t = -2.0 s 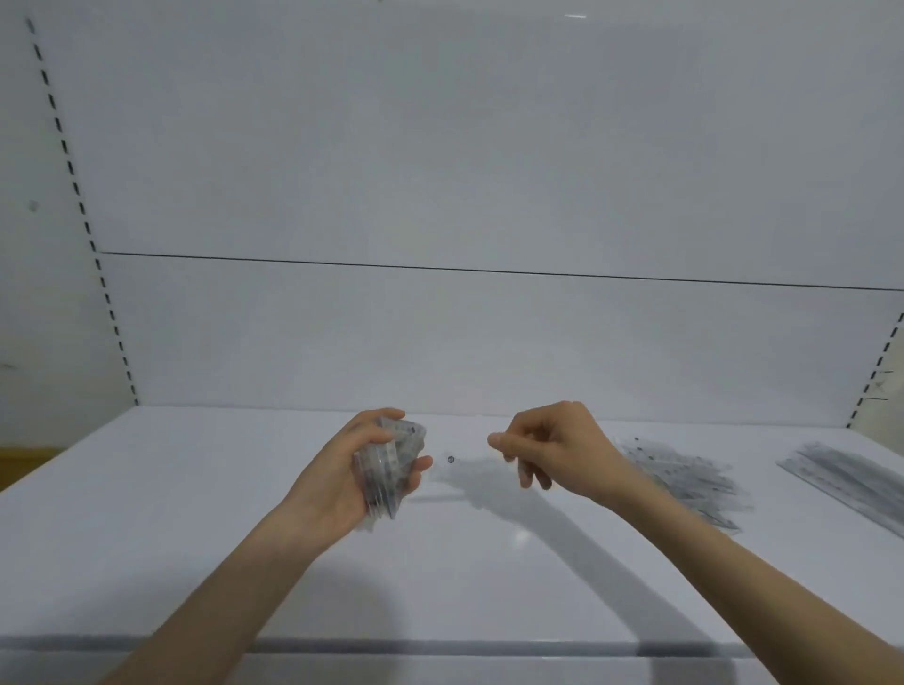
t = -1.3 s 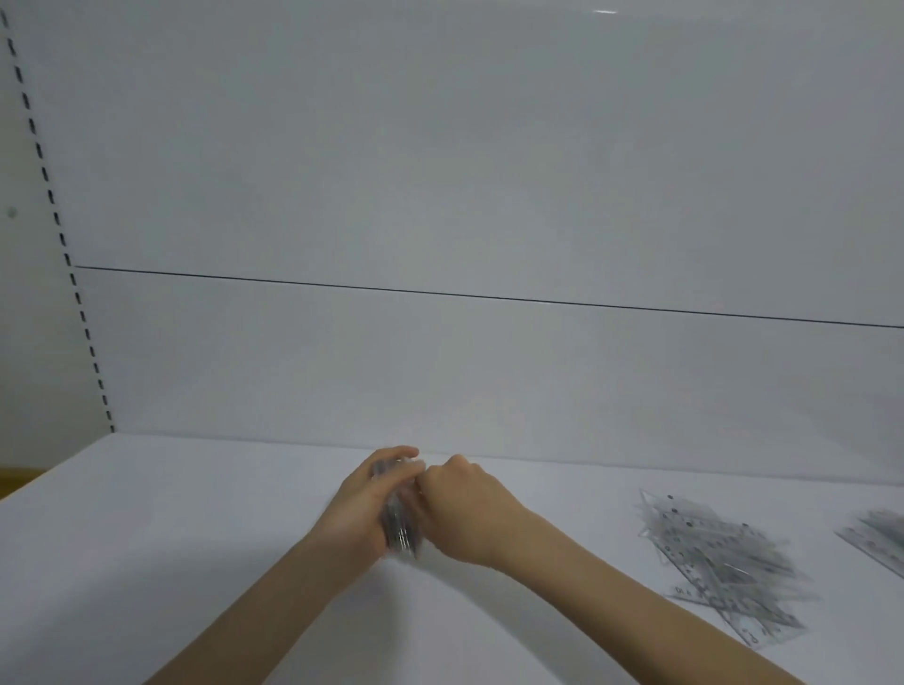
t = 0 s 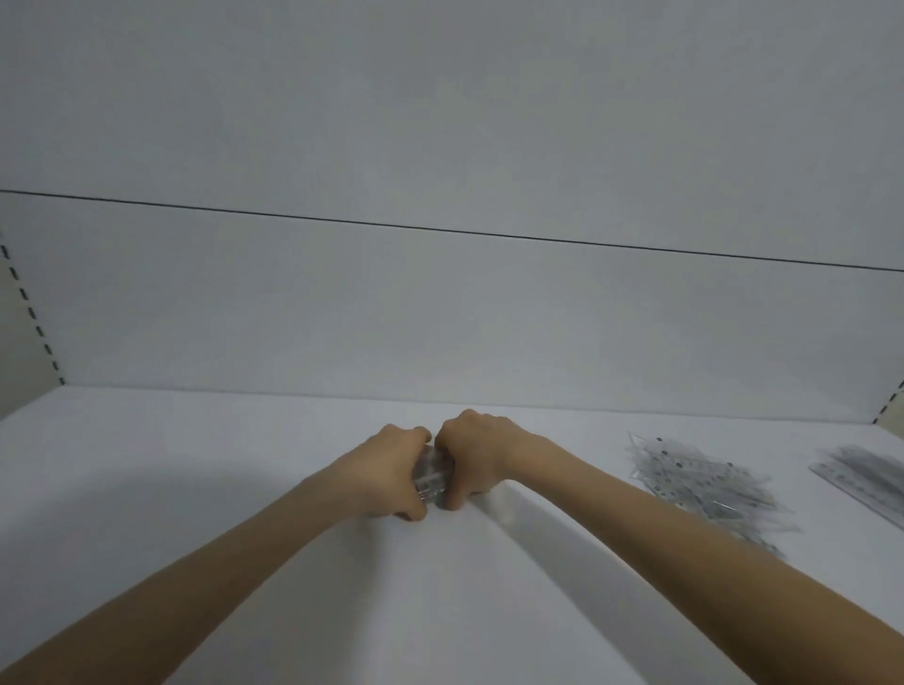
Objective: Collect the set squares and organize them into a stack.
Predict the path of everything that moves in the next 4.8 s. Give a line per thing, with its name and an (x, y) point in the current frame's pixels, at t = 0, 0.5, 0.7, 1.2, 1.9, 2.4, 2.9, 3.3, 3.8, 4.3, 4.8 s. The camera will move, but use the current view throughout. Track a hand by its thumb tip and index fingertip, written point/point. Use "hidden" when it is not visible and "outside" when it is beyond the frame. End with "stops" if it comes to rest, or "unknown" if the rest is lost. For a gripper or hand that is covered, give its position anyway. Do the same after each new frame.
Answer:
thick stack of grey-tinted set squares: (431, 475) (428, 484) (427, 483) (427, 483) (424, 484) (424, 482) (416, 442) (412, 417) (417, 416) (413, 416) (397, 415)
left hand: (420, 512)/(427, 462) (411, 512)/(415, 451) (411, 508)/(418, 463) (374, 515)/(371, 487) (360, 511)/(363, 496) (385, 508)/(376, 481) (375, 460)/(369, 437) (372, 432)/(368, 413) (392, 433)/(384, 409) (399, 439)/(385, 417) (451, 371)/(433, 356)
right hand: (446, 500)/(454, 475) (442, 505)/(453, 479) (439, 503)/(449, 472) (477, 502)/(488, 484) (484, 494)/(490, 493) (458, 504)/(478, 483) (445, 464)/(467, 439) (434, 435)/(452, 412) (432, 432)/(452, 407) (425, 436)/(451, 413) (496, 394)/(492, 372)

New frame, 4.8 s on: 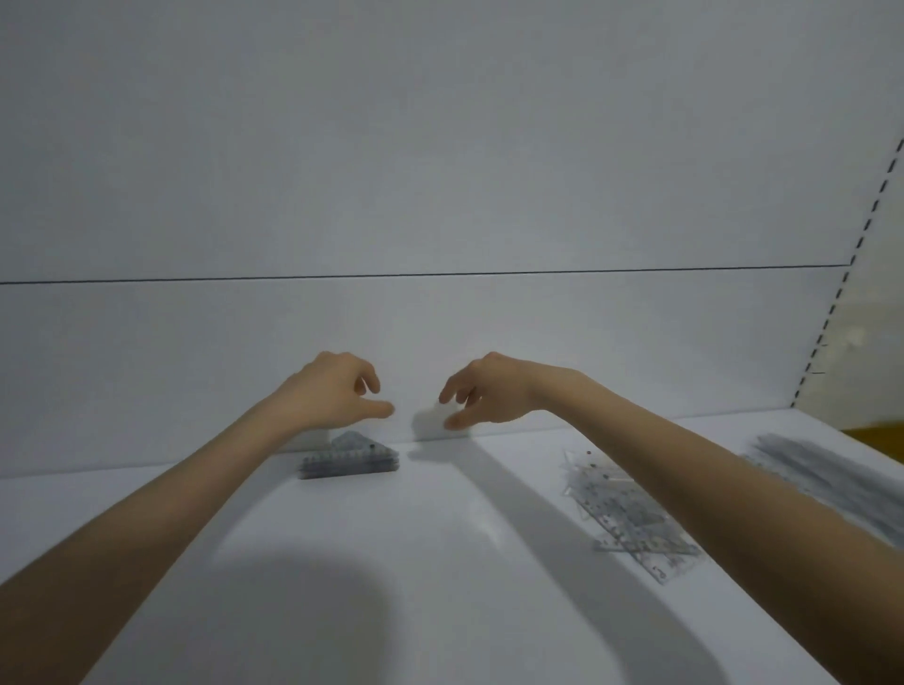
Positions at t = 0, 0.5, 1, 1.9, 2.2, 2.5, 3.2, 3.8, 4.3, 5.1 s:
bunch of clear narrow set squares: hidden hidden (665, 493) (592, 405) (572, 418) (553, 420) (589, 424) (567, 417) (567, 424) (579, 418)
clear set square: hidden hidden hidden hidden (651, 482) (655, 456) (592, 414) hidden hidden hidden
clear set square: hidden hidden hidden hidden hidden hidden hidden (651, 478) (653, 465) (591, 410)
left hand: (397, 407)/(380, 392) (631, 409)/(617, 394) (617, 465)/(609, 453) (604, 398)/(622, 400) (583, 424)/(591, 429) (562, 430)/(579, 429) (591, 415)/(611, 419) (576, 432)/(592, 433) (575, 435)/(590, 438) (578, 426)/(610, 434)
right hand: (443, 425)/(441, 402) (694, 424)/(672, 411) (692, 499)/(678, 479) (639, 415)/(638, 416) (652, 493)/(633, 465) (665, 445)/(672, 444) (611, 421)/(611, 422) (677, 505)/(655, 472) (693, 476)/(675, 457) (613, 452)/(614, 462)

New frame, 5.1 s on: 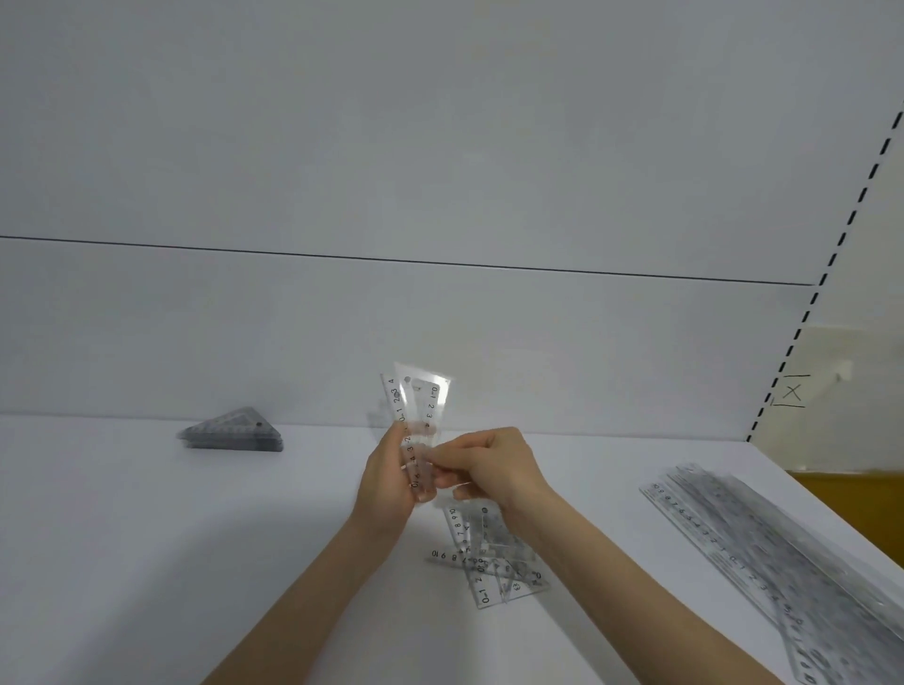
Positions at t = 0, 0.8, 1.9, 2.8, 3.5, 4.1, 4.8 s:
bunch of clear narrow set squares: (411, 417) (403, 418) (411, 429) (430, 442) (424, 428) (413, 427) (433, 433)
clear set square: hidden hidden (484, 506) (442, 426) hidden hidden hidden
clear set square: hidden hidden hidden hidden hidden (496, 491) (442, 428)
left hand: (411, 425)/(439, 436) (404, 424)/(418, 430) (401, 426)/(430, 441) (431, 427)/(458, 439) (410, 426)/(440, 453) (402, 429)/(429, 451) (427, 429)/(466, 452)
right hand: (425, 455)/(429, 465) (496, 478)/(502, 477) (497, 517)/(499, 526) (469, 429)/(470, 434) (492, 448)/(493, 442) (523, 496)/(525, 493) (448, 458)/(458, 395)

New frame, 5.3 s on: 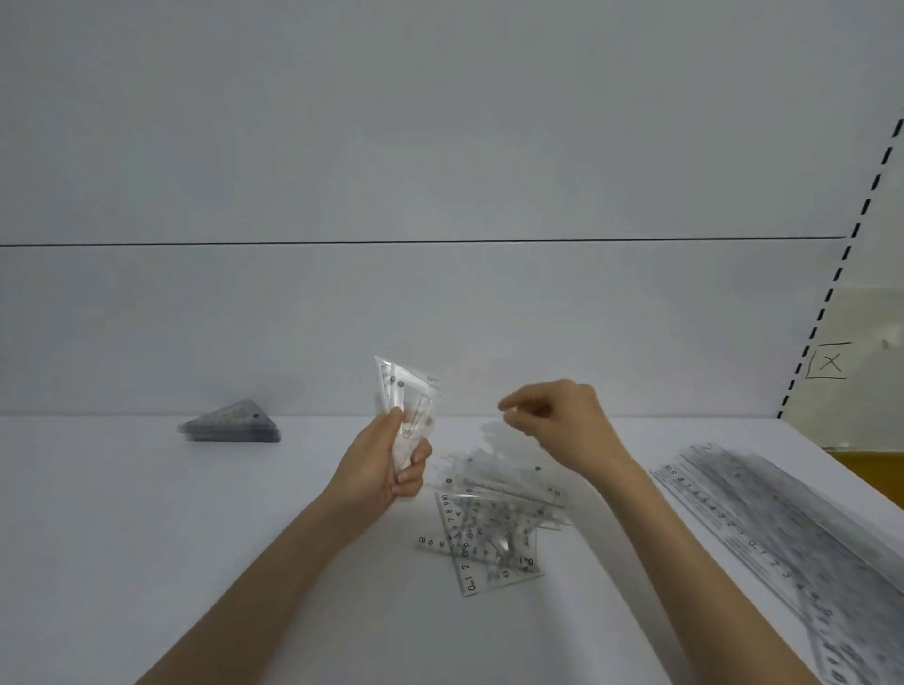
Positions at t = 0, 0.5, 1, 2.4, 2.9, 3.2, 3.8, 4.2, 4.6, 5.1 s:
bunch of clear narrow set squares: (405, 405) (408, 411) (402, 413) (402, 410) (405, 417) (403, 415) (403, 415) (406, 420) (421, 432) (424, 434)
clear set square: hidden hidden hidden hidden hidden (485, 500) (496, 500) (488, 405) (453, 418) (429, 431)
left hand: (404, 412)/(419, 428) (414, 421)/(423, 439) (409, 429)/(419, 441) (380, 397)/(424, 435) (385, 404)/(425, 442) (384, 404)/(424, 441) (384, 404)/(424, 441) (391, 407)/(427, 445) (411, 417)/(443, 444) (423, 416)/(454, 453)
right hand: (504, 412)/(497, 406) (507, 503)/(507, 495) (507, 492)/(505, 489) (499, 416)/(493, 409) (494, 513)/(491, 498) (496, 517)/(481, 496) (530, 520)/(501, 483) (523, 410)/(515, 411) (499, 417)/(488, 400) (459, 422)/(447, 414)

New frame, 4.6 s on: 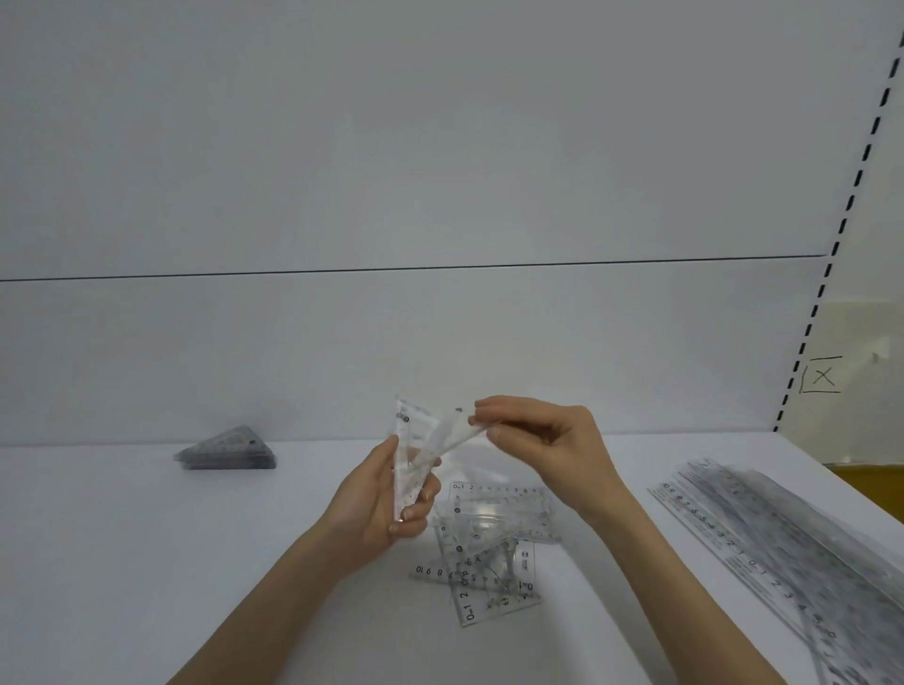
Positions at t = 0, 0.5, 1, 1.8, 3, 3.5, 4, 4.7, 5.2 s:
bunch of clear narrow set squares: (414, 452) (417, 454) (402, 440) (414, 442) (399, 441) (398, 439) (413, 444) (416, 442) (388, 429)
clear set square: (445, 438) (421, 451) hidden hidden hidden hidden hidden hidden hidden
clear set square: hidden hidden (480, 516) (442, 445) hidden hidden hidden hidden hidden
clear set square: hidden hidden hidden hidden (482, 535) (475, 444) (420, 441) hidden hidden
left hand: (404, 438)/(437, 464) (415, 436)/(447, 472) (381, 422)/(426, 456) (401, 433)/(435, 459) (385, 431)/(417, 449) (383, 429)/(413, 450) (398, 431)/(445, 454) (419, 437)/(448, 450) (385, 425)/(402, 440)
right hand: (491, 435)/(480, 419) (451, 442)/(439, 434) (486, 525)/(465, 477) (452, 449)/(458, 398) (484, 567)/(467, 527) (497, 427)/(499, 440) (431, 448)/(426, 409) (417, 436)/(449, 413) (484, 465)/(482, 456)

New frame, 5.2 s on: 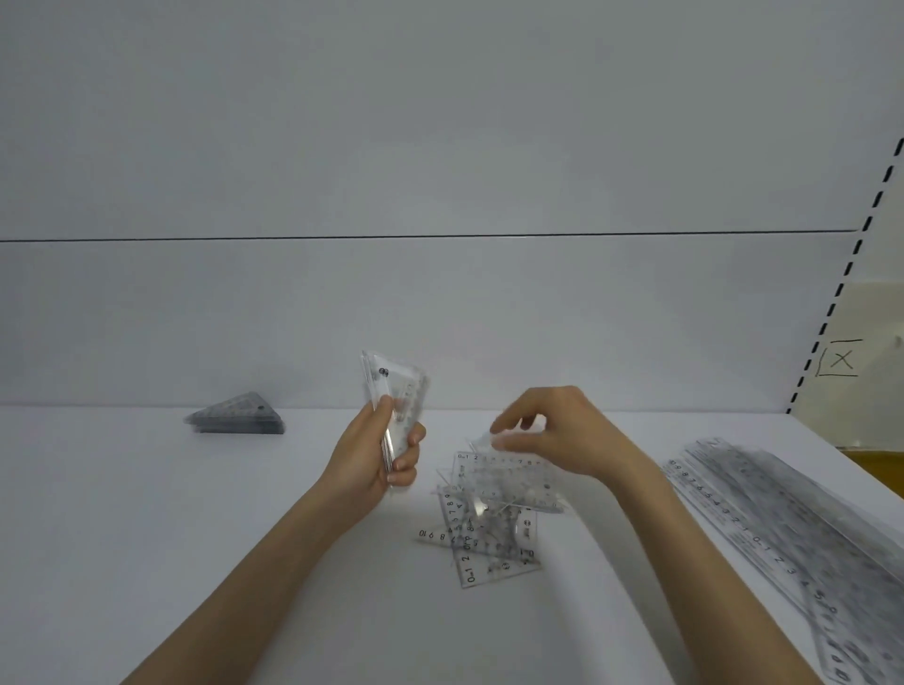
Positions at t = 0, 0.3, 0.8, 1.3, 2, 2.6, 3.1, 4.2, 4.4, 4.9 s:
bunch of clear narrow set squares: (394, 401) (395, 407) (404, 409) (423, 419) (405, 409) (397, 408) (399, 407) (394, 409) (399, 408) (417, 417)
clear set square: hidden (488, 492) (484, 485) (439, 416) hidden hidden hidden hidden hidden hidden
clear set square: hidden hidden hidden hidden hidden (491, 489) (495, 471) (485, 361) (443, 387) (425, 406)
left hand: (391, 397)/(407, 412) (390, 404)/(410, 417) (398, 405)/(416, 420) (416, 408)/(450, 439) (397, 400)/(426, 415) (401, 402)/(413, 421) (402, 404)/(413, 422) (390, 399)/(414, 410) (404, 403)/(433, 422) (423, 411)/(449, 426)
right hand: (489, 439)/(488, 430) (503, 515)/(485, 478) (493, 510)/(471, 467) (450, 425)/(460, 386) (467, 411)/(459, 389) (495, 508)/(491, 466) (492, 451)/(496, 449) (480, 411)/(482, 407) (433, 435)/(430, 444) (414, 458)/(445, 427)

